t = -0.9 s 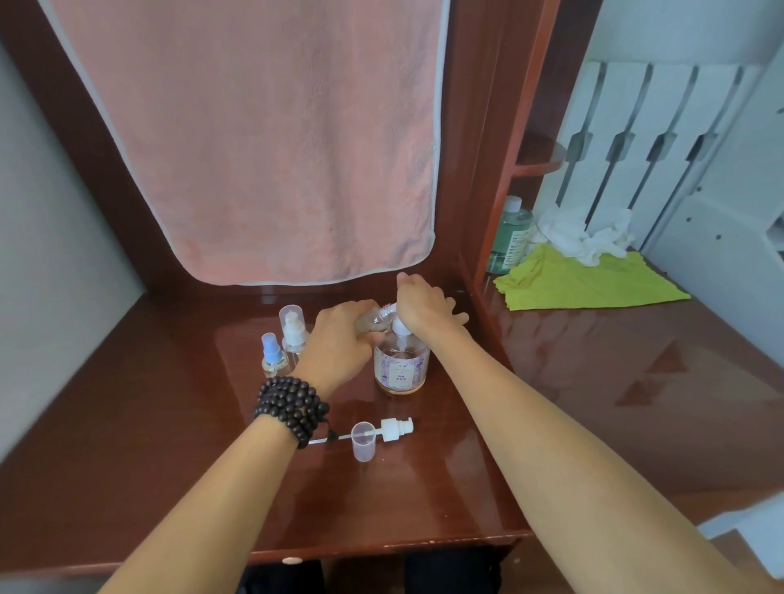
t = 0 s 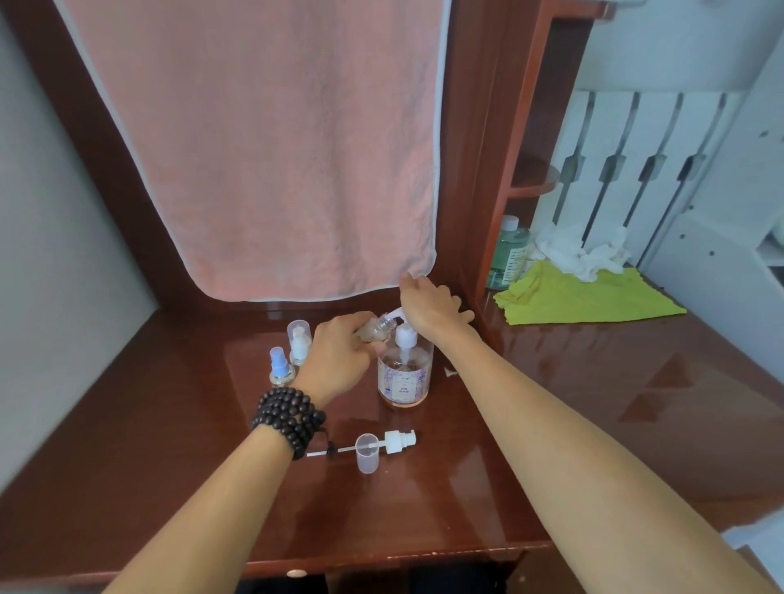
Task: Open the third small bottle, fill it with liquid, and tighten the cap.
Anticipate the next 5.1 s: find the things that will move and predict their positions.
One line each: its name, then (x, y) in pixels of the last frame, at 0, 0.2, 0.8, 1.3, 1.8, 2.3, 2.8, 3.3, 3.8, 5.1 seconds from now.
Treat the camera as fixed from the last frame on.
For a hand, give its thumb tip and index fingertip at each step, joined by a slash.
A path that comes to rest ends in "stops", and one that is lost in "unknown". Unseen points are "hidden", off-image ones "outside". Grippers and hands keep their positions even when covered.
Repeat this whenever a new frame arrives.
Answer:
small clear bottle: (371, 331) (370, 328) (348, 332) (324, 378) (317, 386) (314, 387) (319, 385) (334, 389) (334, 392) (332, 368)
white pump top with dip tube: (396, 441) (396, 441) (396, 441) (396, 441) (396, 410) (436, 330) (430, 326) (367, 340) (368, 347) (366, 352)
left hand: (379, 344)/(383, 338) (380, 340)/(382, 330) (360, 318)/(351, 292) (336, 366)/(330, 337) (329, 377)/(324, 342) (338, 376)/(330, 349) (343, 379)/(334, 348) (366, 382)/(362, 349) stops
right hand: (413, 274)/(418, 285) (411, 274)/(413, 286) (411, 266)/(403, 275) (410, 423)/(389, 414) (401, 422)/(404, 410) (442, 330)/(434, 331) (432, 323)/(427, 325) (371, 350)/(357, 330) (373, 360)/(362, 339) (358, 356)/(367, 350)

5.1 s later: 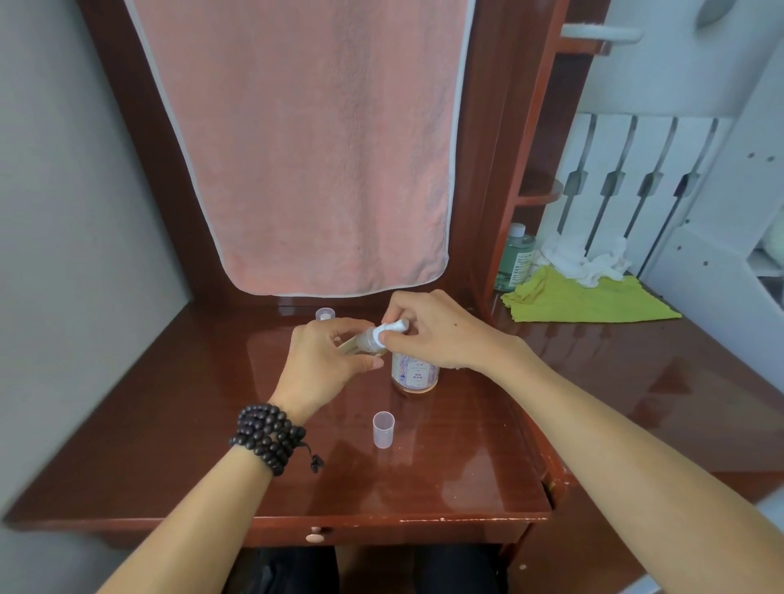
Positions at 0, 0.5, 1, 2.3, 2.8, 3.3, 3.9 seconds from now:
small clear bottle: (358, 345) (343, 360) (321, 383) (336, 388) (340, 387) (342, 384) (350, 367)
white pump top with dip tube: (387, 333) (364, 328) (329, 336) (351, 342) stops
clear plastic cap: (383, 430) (383, 430) (375, 390) (390, 306) (367, 317) (350, 330) (353, 327)
left hand: (383, 361)/(383, 331) (369, 358)/(364, 332) (340, 369)/(337, 347) (355, 375)/(357, 352) (361, 371)/(361, 349) (357, 372)/(357, 344) (269, 345)/(270, 330)
right hand: (381, 335)/(388, 331) (376, 361)/(375, 340) (375, 391)/(370, 383) (387, 292)/(380, 298) (365, 326)/(367, 302) (352, 334)/(349, 318) (361, 328)/(353, 321)

